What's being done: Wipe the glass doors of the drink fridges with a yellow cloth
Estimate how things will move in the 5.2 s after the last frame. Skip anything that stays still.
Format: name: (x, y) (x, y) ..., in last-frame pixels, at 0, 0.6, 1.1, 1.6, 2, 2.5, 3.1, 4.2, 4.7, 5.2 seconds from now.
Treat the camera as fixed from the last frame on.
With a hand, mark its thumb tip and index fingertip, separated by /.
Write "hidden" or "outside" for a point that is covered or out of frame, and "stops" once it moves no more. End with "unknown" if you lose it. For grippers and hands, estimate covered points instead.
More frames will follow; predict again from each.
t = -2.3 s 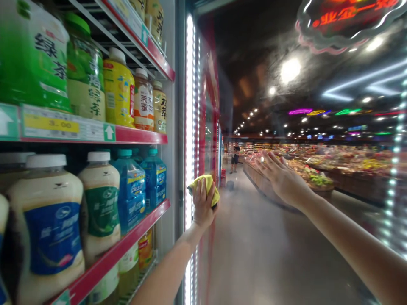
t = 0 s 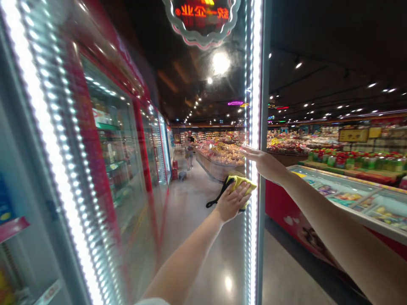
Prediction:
yellow cloth: (239, 190) (196, 178) (148, 187) (109, 207) (97, 190) (90, 213) (172, 221) (196, 223) hidden hidden
red-framed glass fridge door with a glowing bird logo: (188, 199) (187, 205) (189, 207) (192, 209) (190, 206) (191, 209) (192, 218) (182, 261) outside hidden
left hand: (245, 200)/(252, 190) (205, 195)/(208, 179) (168, 200)/(163, 183) (134, 210)/(119, 195) (115, 197)/(108, 181) (109, 220)/(99, 204) (179, 240)/(182, 220) (219, 241)/(215, 212) unknown
right hand: (258, 161)/(236, 151) (234, 173)/(222, 160) (194, 180)/(181, 169) (178, 186)/(165, 175) (181, 187)/(165, 176) (182, 187)/(165, 176) (177, 188)/(164, 178) (240, 213)/(221, 206) unknown

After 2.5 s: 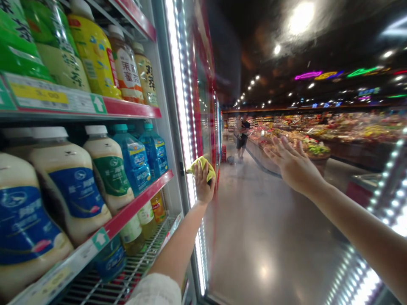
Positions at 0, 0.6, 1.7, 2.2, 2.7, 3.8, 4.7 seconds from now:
yellow cloth: (202, 169) (262, 192) (340, 201) hidden hidden hidden hidden
red-framed glass fridge door with a glowing bird logo: (270, 186) (272, 195) (285, 231) outside hidden hidden hidden
left hand: (211, 178)/(208, 165) (269, 210)/(276, 194) (365, 229)/(382, 196) unknown
right hand: (282, 162)/(265, 149) (281, 163)/(265, 151) outside unknown

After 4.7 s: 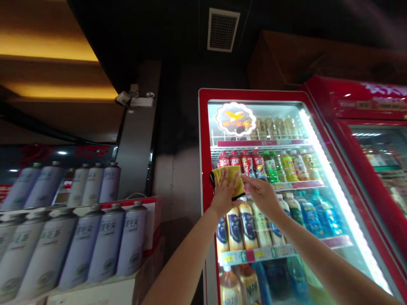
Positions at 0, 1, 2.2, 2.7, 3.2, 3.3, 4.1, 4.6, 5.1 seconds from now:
yellow cloth: (228, 180) (223, 161) (262, 138) (289, 141) (289, 137) (301, 141) (298, 147) (329, 148) (334, 146)
left hand: (242, 199)/(237, 171) (215, 192)/(213, 177) (234, 187)/(238, 171) (257, 183)/(259, 168) (269, 184)/(274, 170) (266, 185)/(271, 172) (286, 183)/(291, 170) (306, 184)/(310, 171) (308, 182)/(309, 171)
right hand: (247, 184)/(238, 175) (215, 169)/(212, 159) (254, 146)/(250, 137) (280, 149)/(276, 138) (282, 145)/(279, 134) (289, 147)/(290, 135) (294, 152)/(290, 139) (323, 153)/(317, 141) (325, 152)/(318, 141)

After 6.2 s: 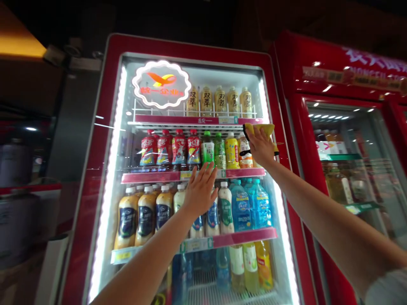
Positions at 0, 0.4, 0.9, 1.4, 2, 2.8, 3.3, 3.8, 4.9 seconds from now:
yellow cloth: (260, 136) (251, 144) (280, 162) (322, 141) (315, 112) (328, 99) (368, 104) (375, 105) (328, 143)
left hand: (216, 187)/(218, 169) (217, 191)/(221, 172) (249, 202)/(256, 187) (291, 185)/(296, 169) (318, 168)/(320, 151) (327, 147)/(328, 134) (331, 144)/(331, 132) (332, 145)/(330, 132) (335, 167)/(339, 152)
right hand: (250, 143)/(245, 131) (248, 157)/(238, 146) (284, 173)/(269, 166) (326, 155)/(305, 146) (314, 122)/(299, 115) (321, 108)/(315, 97) (358, 111)/(353, 101) (363, 107)/(360, 99) (324, 158)/(313, 155)

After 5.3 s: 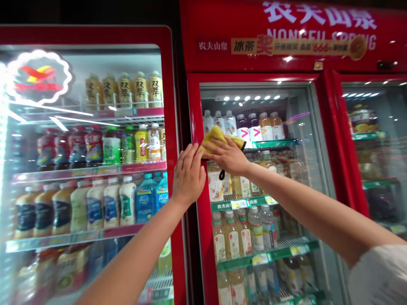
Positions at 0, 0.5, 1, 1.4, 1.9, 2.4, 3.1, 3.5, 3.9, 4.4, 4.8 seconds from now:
yellow cloth: (220, 142) (230, 121) (220, 90) (266, 79) (306, 78) (316, 132) (310, 94) (298, 100) (276, 108) (254, 107) (235, 115)
left hand: (201, 167)/(205, 150) (203, 167)/(207, 149) (213, 156)/(219, 141) (243, 144)/(248, 132) (280, 142)/(283, 130) (296, 137)/(297, 124) (278, 133)/(277, 120) (258, 141)/(257, 127) (240, 149)/(239, 135) (226, 157)/(225, 142) (216, 167)/(216, 151)
right hand: (214, 160)/(199, 155) (222, 133)/(210, 125) (213, 96)/(202, 89) (259, 87)/(252, 79) (301, 89)/(298, 77) (315, 143)/(309, 127) (303, 106)/(293, 95) (290, 112)/(280, 102) (265, 120)/(257, 115) (243, 119)/(235, 117) (225, 127)/(216, 126)

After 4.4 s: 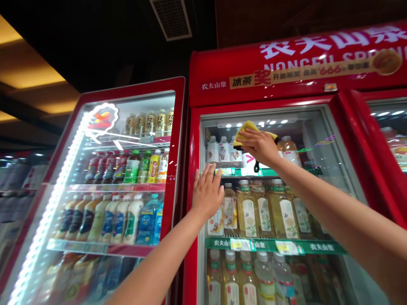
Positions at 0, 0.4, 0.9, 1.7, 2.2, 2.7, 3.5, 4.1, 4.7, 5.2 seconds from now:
yellow cloth: (252, 136) (231, 144) (222, 146) (249, 156) (272, 156) (306, 163) (339, 145) (352, 178) (351, 173) (331, 163)
left hand: (221, 186)/(222, 171) (210, 197)/(211, 179) (203, 208)/(203, 188) (208, 213)/(207, 191) (230, 212)/(231, 192) (253, 211)/(257, 193) (303, 203)/(308, 184) (327, 210)/(335, 188) (318, 205)/(322, 184) (292, 206)/(291, 187)
right hand: (242, 147)/(234, 145) (222, 156)/(213, 154) (215, 158)/(205, 153) (241, 169)/(231, 160) (265, 168)/(256, 155) (294, 168)/(285, 153) (336, 158)/(325, 142) (351, 185)/(340, 160) (348, 186)/(334, 166) (320, 174)/(309, 161)

